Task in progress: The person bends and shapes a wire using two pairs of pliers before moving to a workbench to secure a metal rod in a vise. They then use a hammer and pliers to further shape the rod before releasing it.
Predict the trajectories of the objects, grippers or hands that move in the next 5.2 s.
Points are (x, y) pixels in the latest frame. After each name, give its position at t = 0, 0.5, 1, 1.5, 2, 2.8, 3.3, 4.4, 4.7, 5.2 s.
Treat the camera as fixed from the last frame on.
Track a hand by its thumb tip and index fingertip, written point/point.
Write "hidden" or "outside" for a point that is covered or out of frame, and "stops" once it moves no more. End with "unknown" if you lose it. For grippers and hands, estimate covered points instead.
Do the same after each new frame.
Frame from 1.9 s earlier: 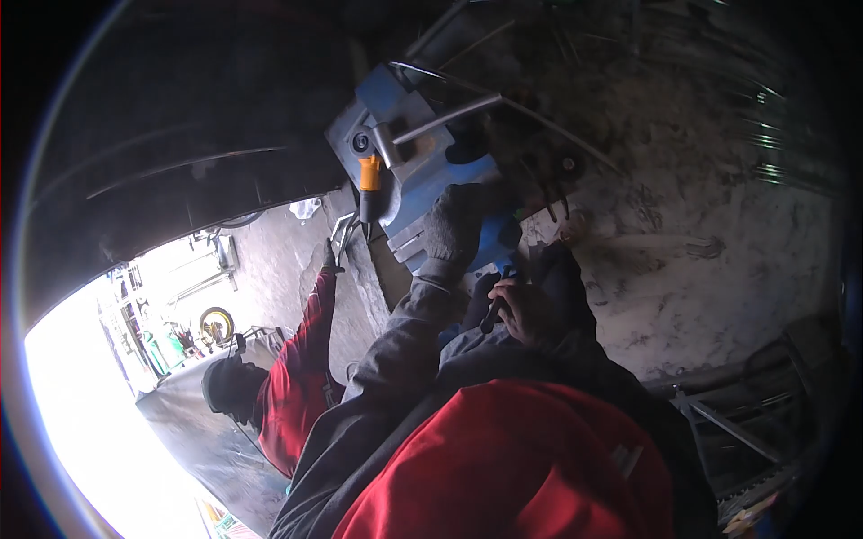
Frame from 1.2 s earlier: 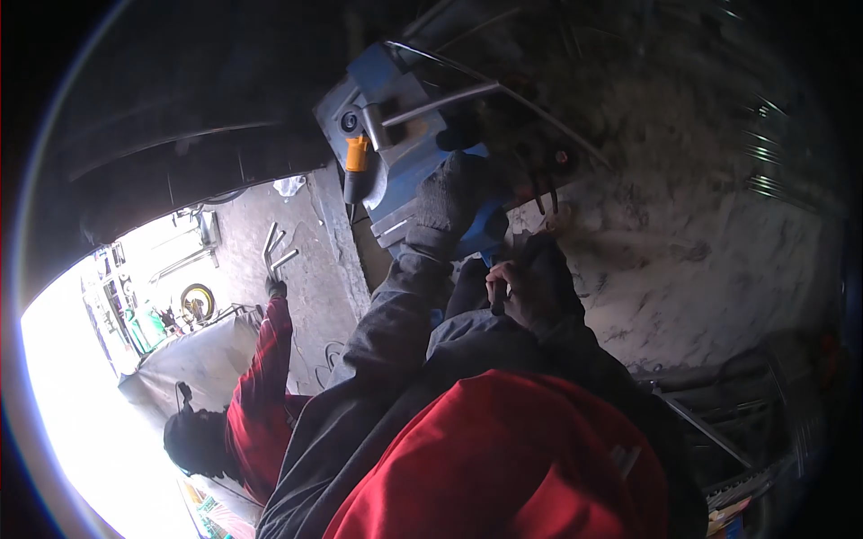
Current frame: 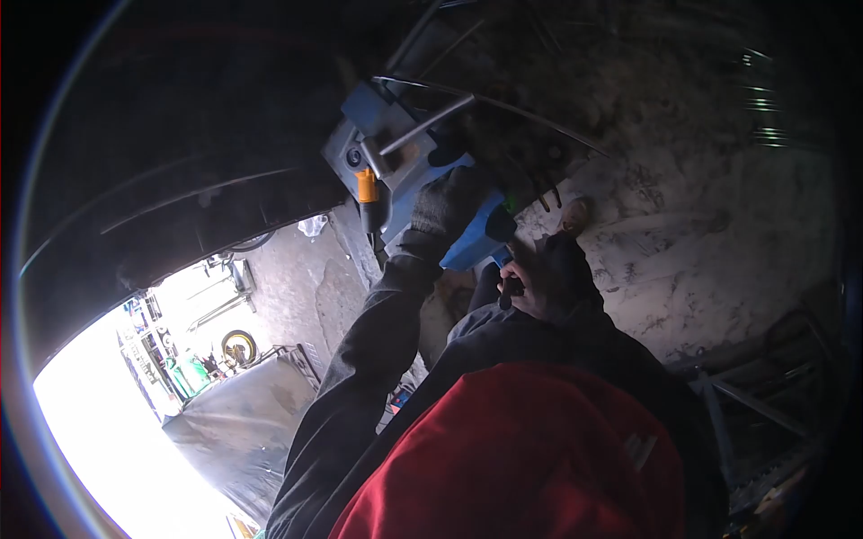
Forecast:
vise handle bar: (508, 287) (510, 288) (509, 289) (510, 286) (511, 288) (510, 288) (506, 289) (486, 282) stops
left hand: (479, 194)/(482, 181) (468, 200)/(461, 195) (471, 204)/(469, 199) (493, 212)/(489, 192) (480, 208)/(486, 207) (472, 229)/(473, 216) (461, 241)/(458, 222) (396, 271)/(399, 263) (403, 282)/(395, 265) (412, 289)/(407, 278)
right hand: (505, 292)/(507, 275) (504, 291)/(507, 275) (500, 288)/(509, 274) (499, 289)/(506, 275) (502, 291)/(505, 275) (499, 290)/(495, 277) (496, 291)/(492, 281) (486, 292)/(489, 278) (484, 294)/(488, 281) (489, 294)/(495, 277)

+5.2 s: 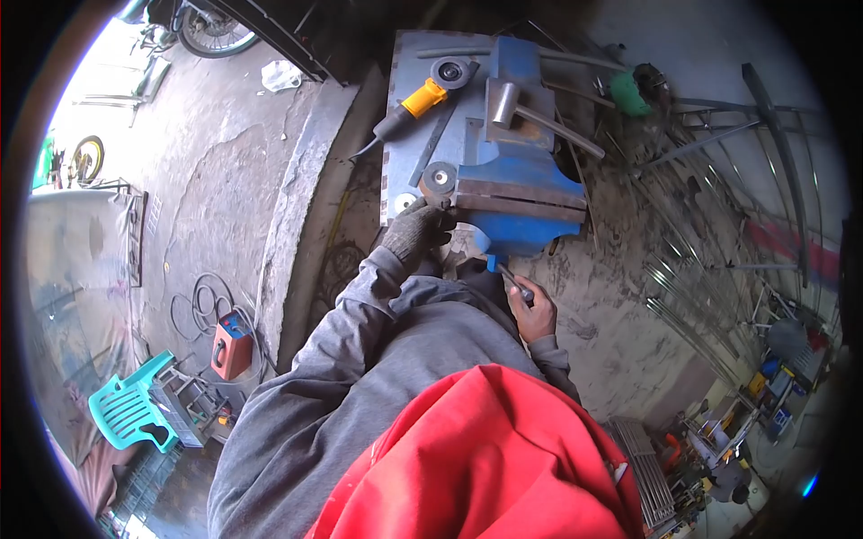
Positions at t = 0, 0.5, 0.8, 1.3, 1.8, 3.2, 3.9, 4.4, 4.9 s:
yellow and black pliers: hidden hidden hidden hidden (601, 219) (548, 236) (471, 223) (487, 251) (501, 252)
short metal wire: hidden (434, 177) (436, 157) hidden hidden (495, 193) (455, 178) (482, 210) (510, 209)
left hand: (444, 236)/(448, 222) (434, 187)/(436, 185) (443, 169)/(445, 162) (436, 218)/(431, 209) (500, 214)/(493, 203) (516, 223)/(508, 191) (482, 248)/(485, 237) (501, 264)/(480, 259) (503, 260)/(486, 256)
right hand: (514, 290)/(520, 279) (516, 288)/(526, 276) (545, 286)/(548, 281) (535, 243)/(551, 231) (593, 228)/(590, 225) (551, 259)/(556, 255) (523, 260)/(523, 239) (557, 145)/(563, 128) (559, 135)/(562, 126)

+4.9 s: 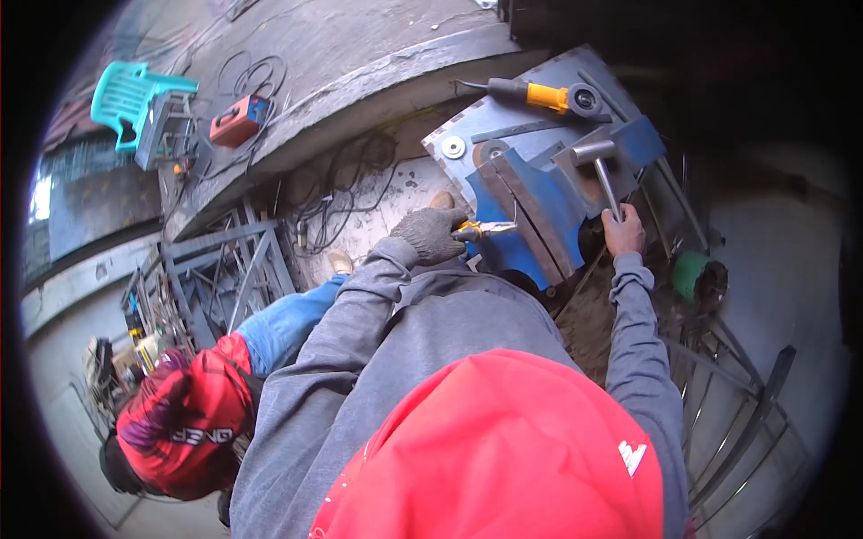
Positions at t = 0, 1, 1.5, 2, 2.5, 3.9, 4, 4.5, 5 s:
steel hammer: (604, 179) (566, 328) (588, 307) (567, 282) (573, 280) (597, 287) (592, 279) (575, 276) (576, 286)
yellow and black pliers: (475, 230) (516, 240) (520, 245) (519, 243) (518, 246) (520, 241) (522, 239) (523, 235) (512, 246)
short metal wire: (515, 213) (552, 235) (552, 235) (552, 235) (555, 235) hidden hidden hidden hidden
left hand: (469, 237)/(462, 226) (501, 260)/(496, 228) (507, 274)/(492, 242) (508, 269)/(494, 238) (512, 265)/(499, 241) (508, 257)/(502, 233) (509, 253)/(504, 230) (514, 246)/(506, 224) (493, 268)/(495, 236)
right hand: (608, 213)/(617, 212) (534, 345)/(524, 359) (566, 336)/(555, 346) (557, 315)/(548, 327) (563, 312)/(558, 320) (579, 317)/(574, 323) (577, 310)/(571, 316) (574, 297)/(550, 308) (585, 299)/(557, 310)

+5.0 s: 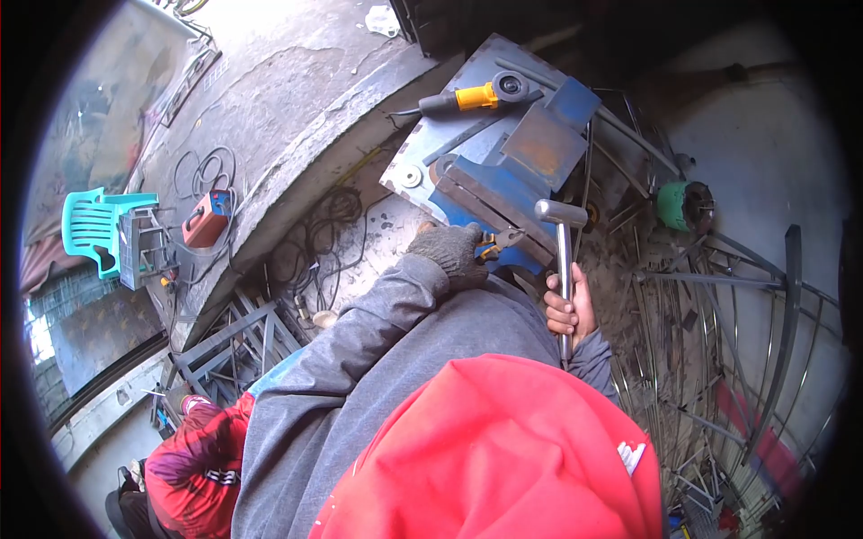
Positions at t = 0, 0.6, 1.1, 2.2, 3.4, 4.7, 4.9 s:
steel hammer: (564, 256) (582, 241) (567, 232) (573, 254) (561, 242) (578, 309) (572, 306)
yellow and black pliers: (491, 244) (501, 260) (509, 267) (495, 230) (491, 239) (549, 215) (549, 218)
left hand: (481, 269)/(473, 241) (486, 282)/(485, 254) (490, 282)/(497, 256) (481, 245)/(480, 226) (483, 258)/(478, 236) (572, 203)/(574, 199) (558, 202)/(561, 198)
right hand: (577, 265)/(555, 285) (553, 262)/(562, 267) (542, 258)/(558, 259) (559, 279)/(569, 277) (561, 263)/(559, 276) (566, 324)/(558, 326) (559, 317)/(550, 322)

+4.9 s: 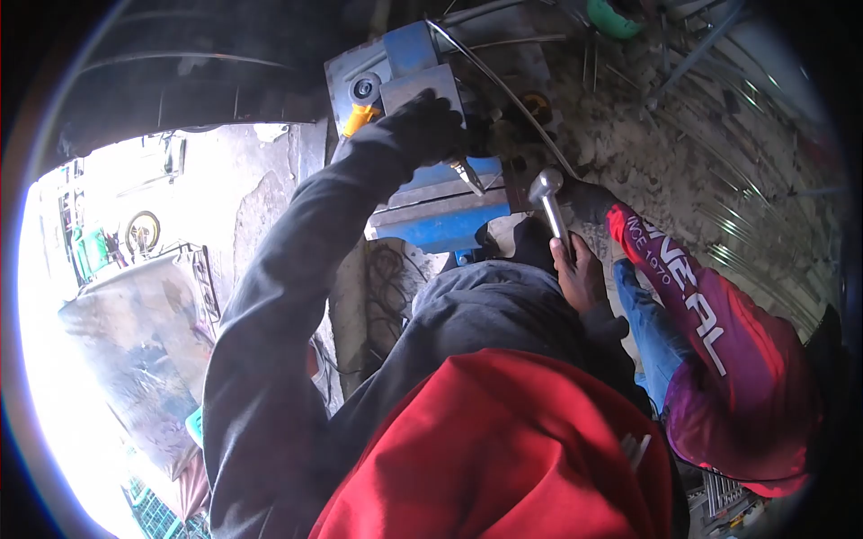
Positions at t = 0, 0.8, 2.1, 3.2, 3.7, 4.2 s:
steel hammer: (556, 218) (530, 186) (490, 227) stops
yellow and black pliers: (460, 167) (453, 273) (528, 232) (515, 231) stops
short metal wire: (480, 191) (460, 242) (515, 185) (486, 194) stops
left hand: (451, 148)/(452, 141) (457, 288)/(453, 267) (479, 243)/(475, 239) (482, 249)/(468, 242) (496, 241)/(495, 241) (513, 241)/(521, 241)
right hand: (554, 239)/(559, 245) (533, 203)/(542, 190) (512, 249)/(514, 254) (510, 233)/(512, 249) (517, 227)/(513, 249) (515, 224)/(509, 248)

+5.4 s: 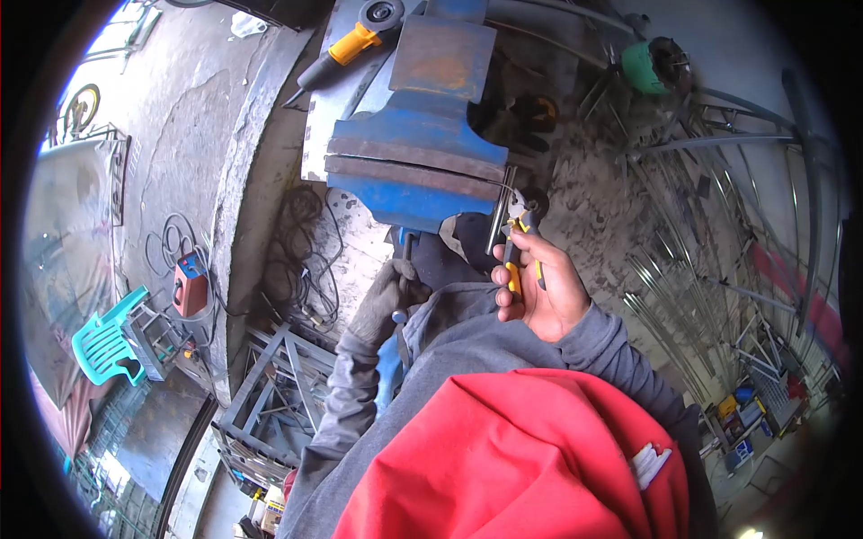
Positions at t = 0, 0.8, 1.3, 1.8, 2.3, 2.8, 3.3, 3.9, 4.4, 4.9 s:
yellow and black pliers: (520, 236) (514, 236) (519, 235) (522, 236) (528, 228) (531, 225) (518, 240) (410, 275) (280, 283) (301, 283)
short metal wire: (503, 186) (494, 185) (493, 184) (503, 183) (511, 175) (506, 171) (505, 177) (404, 214) (260, 242) (299, 236)
vise handle bar: (403, 276) (418, 263) (445, 249) (439, 240) (426, 238) (411, 235) (394, 231) (398, 238) stops
left hand: (407, 282)/(408, 276) (452, 295)/(454, 295) (510, 268)/(505, 265) (502, 241)/(494, 233) (502, 239)/(496, 231) (472, 265)/(467, 257) (404, 243)/(392, 229) (404, 313)/(423, 295) (305, 305)/(299, 287) (314, 306)/(311, 284)
right hand: (520, 231)/(500, 254) (516, 234)/(500, 256) (524, 237)/(504, 258) (522, 248)/(504, 263) (527, 246)/(509, 259) (535, 233)/(515, 247) (521, 247)/(500, 255) (381, 303)/(398, 289) (396, 236)/(421, 225) (393, 233)/(408, 228)

